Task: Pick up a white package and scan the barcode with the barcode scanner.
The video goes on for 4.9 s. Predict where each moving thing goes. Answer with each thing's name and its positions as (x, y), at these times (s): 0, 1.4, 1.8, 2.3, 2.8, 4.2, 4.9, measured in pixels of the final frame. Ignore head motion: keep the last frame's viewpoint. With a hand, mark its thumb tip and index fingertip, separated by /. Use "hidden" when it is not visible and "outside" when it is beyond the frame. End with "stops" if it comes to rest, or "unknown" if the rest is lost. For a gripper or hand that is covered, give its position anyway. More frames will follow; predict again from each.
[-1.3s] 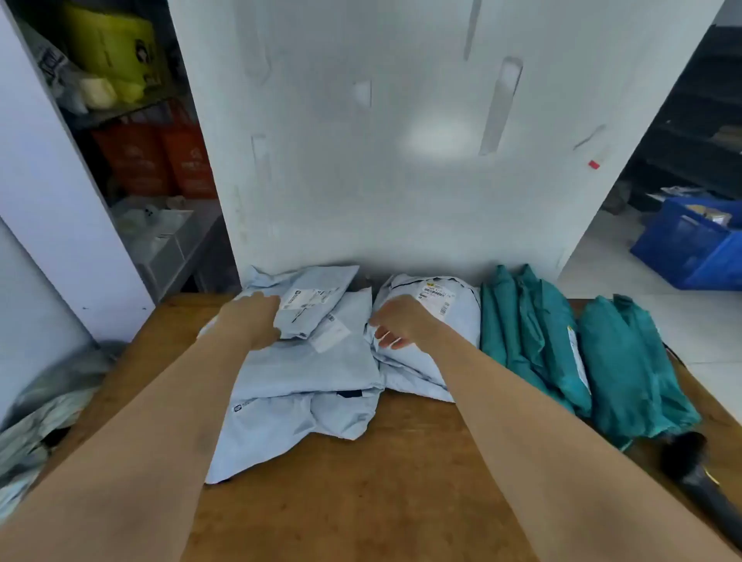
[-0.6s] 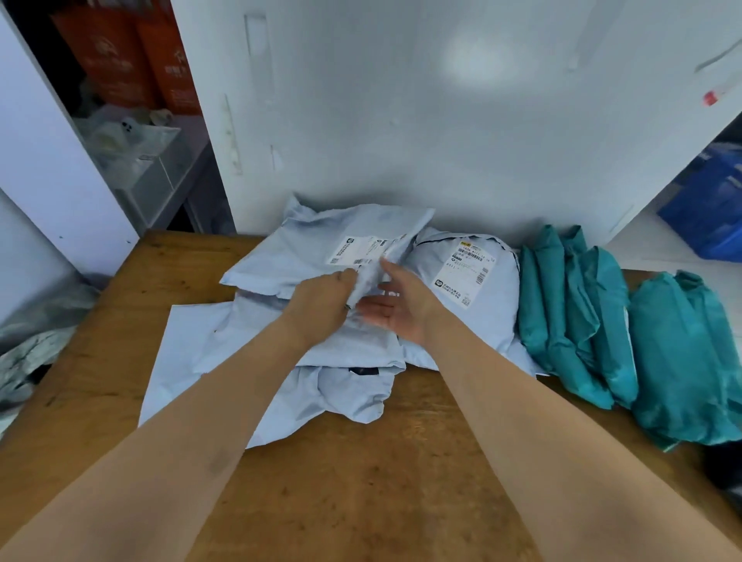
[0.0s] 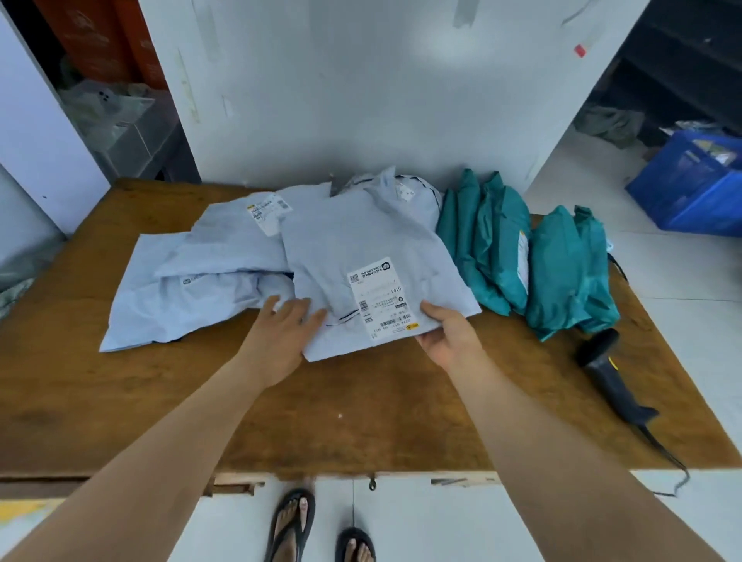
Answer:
white mailer with folded flap: (369, 267) (394, 301) (409, 345) (409, 340) (402, 339) (409, 352) (414, 354)
black corded barcode scanner: (612, 374) (612, 374) (612, 374) (605, 366) (593, 369) (446, 346) (489, 349)
left hand: (281, 354)/(314, 310) (323, 310)/(326, 302) (361, 328)/(356, 323) (377, 372)/(357, 364) (353, 354)/(334, 360) (376, 392)/(356, 390) (374, 381)/(347, 369)
right hand: (414, 305)/(415, 298) (453, 358)/(453, 337) (476, 327)/(484, 310) (582, 374)/(605, 349) (595, 383)/(612, 363) (439, 341)/(443, 341) (471, 348)/(485, 342)

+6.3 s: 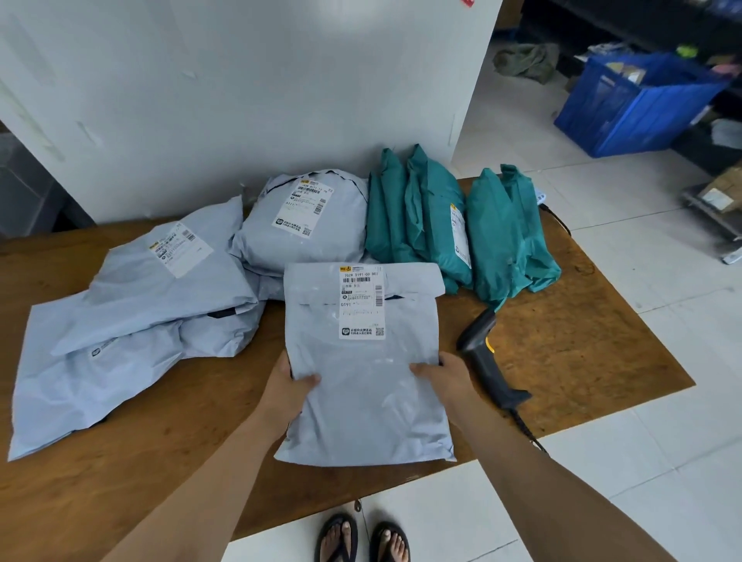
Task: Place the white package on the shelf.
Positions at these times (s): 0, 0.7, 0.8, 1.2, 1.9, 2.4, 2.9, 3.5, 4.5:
white mailer with folded flap: (364, 364) (528, 290) (615, 299) outside outside outside (667, 1) outside outside
left hand: (321, 374)/(310, 344) (464, 279)/(459, 249) (545, 280)/(541, 253) outside outside outside (648, 8)/(649, 1) outside outside
right hand: (411, 366)/(418, 362) (606, 309)/(614, 304) (704, 337)/(708, 338) outside outside outside outside outside outside

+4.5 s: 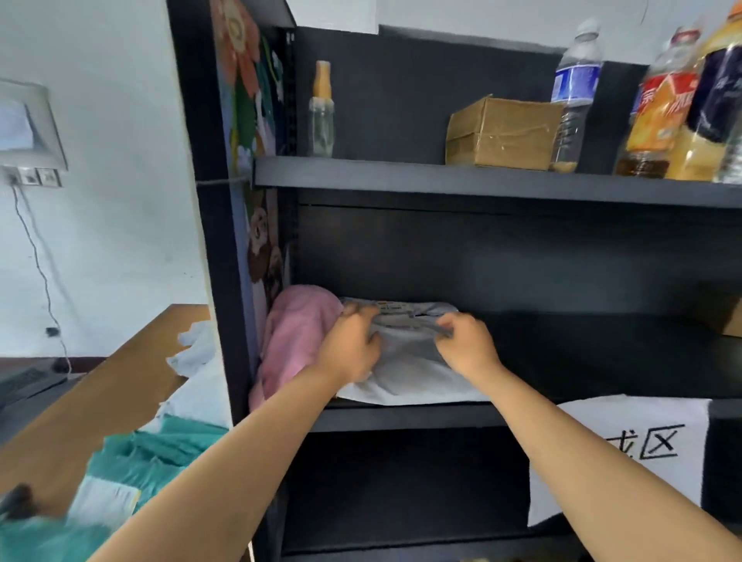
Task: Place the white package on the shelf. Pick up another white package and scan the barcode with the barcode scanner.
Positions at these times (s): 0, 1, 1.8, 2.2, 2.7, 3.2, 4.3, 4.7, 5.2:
white mailer with slanted label: (228, 340) (228, 340) (228, 340) (228, 340) (228, 340) (228, 340) (232, 336) (210, 325) (122, 355)

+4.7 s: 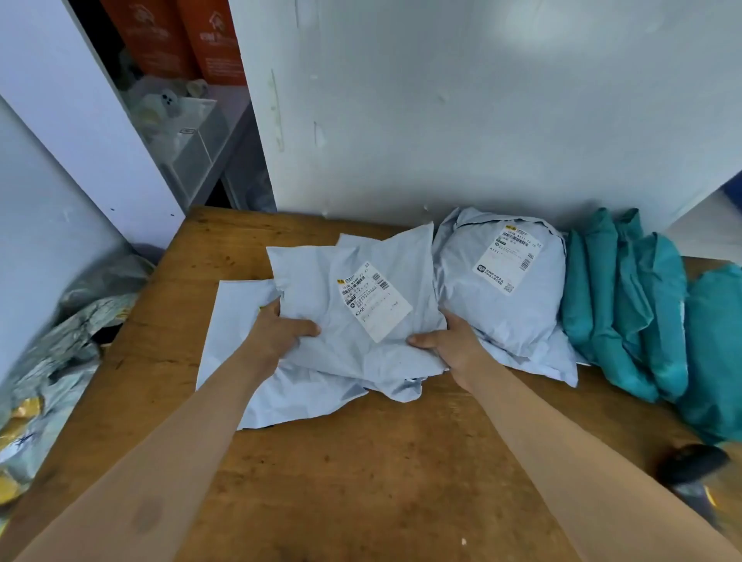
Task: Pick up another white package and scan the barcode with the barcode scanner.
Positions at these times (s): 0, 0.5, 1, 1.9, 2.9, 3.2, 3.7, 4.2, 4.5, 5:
white mailer with slanted label: (357, 311) (452, 469) (466, 510) (451, 506) (452, 499) (455, 498) (455, 497) (456, 501) (457, 501) outside
black corded barcode scanner: (696, 481) (696, 481) (703, 503) outside outside outside outside outside outside outside
left hand: (326, 328)/(314, 302) (425, 532)/(399, 475) outside/(368, 557) outside outside/(367, 557) outside/(366, 553) outside/(365, 552) outside/(366, 554) outside/(368, 555) (385, 561)/(385, 539)
right hand: (402, 342)/(418, 316) (517, 558)/(517, 491) (674, 534)/(676, 506) outside outside outside outside outside outside outside

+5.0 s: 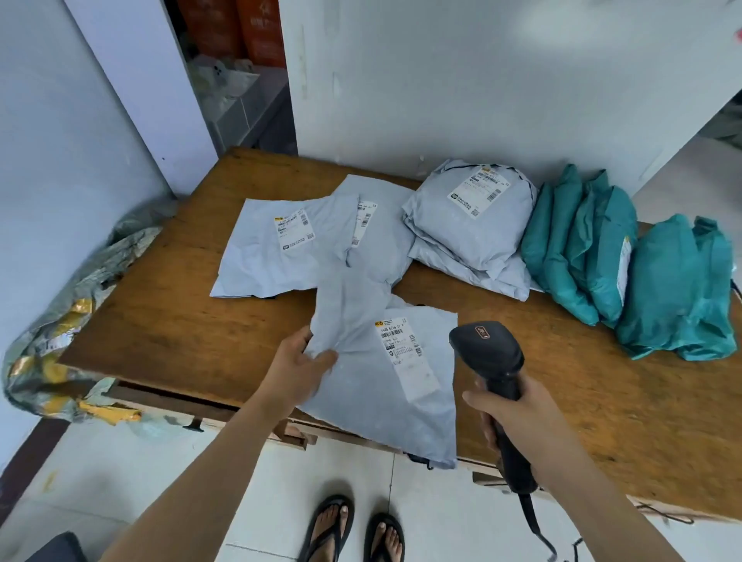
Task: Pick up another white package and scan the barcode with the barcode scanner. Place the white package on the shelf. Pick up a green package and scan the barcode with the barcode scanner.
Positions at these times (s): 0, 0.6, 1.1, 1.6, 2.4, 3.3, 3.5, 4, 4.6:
white mailer with slanted label: (383, 365) (252, 363) (166, 332) stops
flat square white mailer: (284, 246) (284, 246) (285, 236) (371, 297) (427, 405) (429, 405) (410, 392) (274, 358) (267, 363)
padded rectangular white mailer: (377, 226) (377, 226) (377, 226) (377, 226) (377, 226) (377, 226) (377, 226) (377, 226) (361, 222)
black corded barcode scanner: (501, 392) (444, 362) (451, 323) (499, 328) (505, 423) (494, 430) (499, 424) (441, 399) (489, 364)
left hand: (339, 346)/(341, 332) (220, 303)/(207, 299) (321, 244)/(318, 265) (391, 350)/(387, 333) (386, 370)/(373, 372) (381, 369)/(373, 369) (372, 344)/(365, 342) (237, 328)/(218, 295) (357, 272)/(369, 249)
right hand: (465, 399)/(480, 398) (412, 373)/(427, 369) (419, 327)/(431, 322) (462, 331)/(478, 332) (472, 421)/(484, 425) (464, 431)/(474, 434) (466, 423)/(476, 426) (409, 403)/(419, 410) (458, 366)/(471, 371)

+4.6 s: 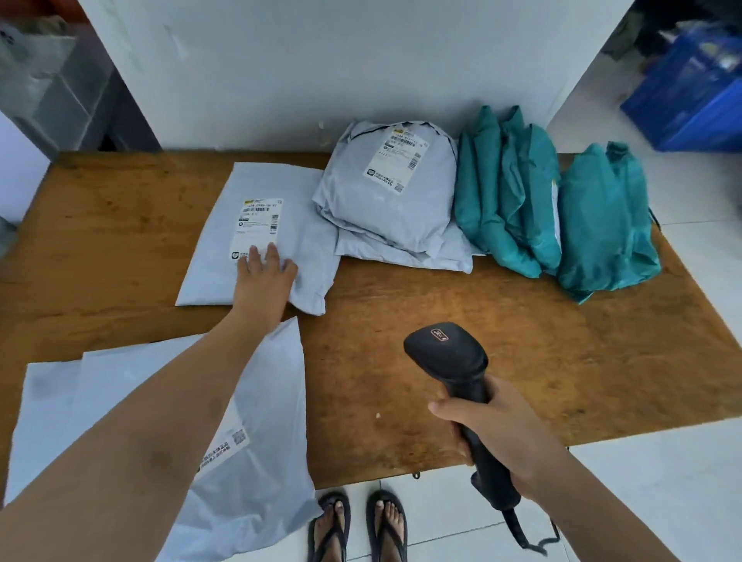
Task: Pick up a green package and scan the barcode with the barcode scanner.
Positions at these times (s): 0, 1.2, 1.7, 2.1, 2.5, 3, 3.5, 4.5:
padded rectangular white mailer: (264, 235) (416, 419) (409, 434) (407, 438) (407, 442) (407, 446) (406, 440) (379, 453)
black corded barcode scanner: (464, 396) (584, 490) (511, 495) (477, 502) (478, 504) (473, 509) (472, 508) (497, 497)
left hand: (279, 292)/(285, 259) (471, 497)/(476, 501) (397, 522)/(376, 455) (389, 509)/(361, 450) (396, 516)/(365, 448) (398, 510)/(357, 431) (367, 470)/(325, 418) (351, 411)/(336, 387)
right hand: (428, 408)/(445, 412) (531, 485)/(554, 494) (474, 512)/(488, 512) (436, 516)/(452, 518) (435, 515)/(456, 520) (434, 522)/(452, 526) (433, 522)/(454, 530) (454, 511)/(479, 521)

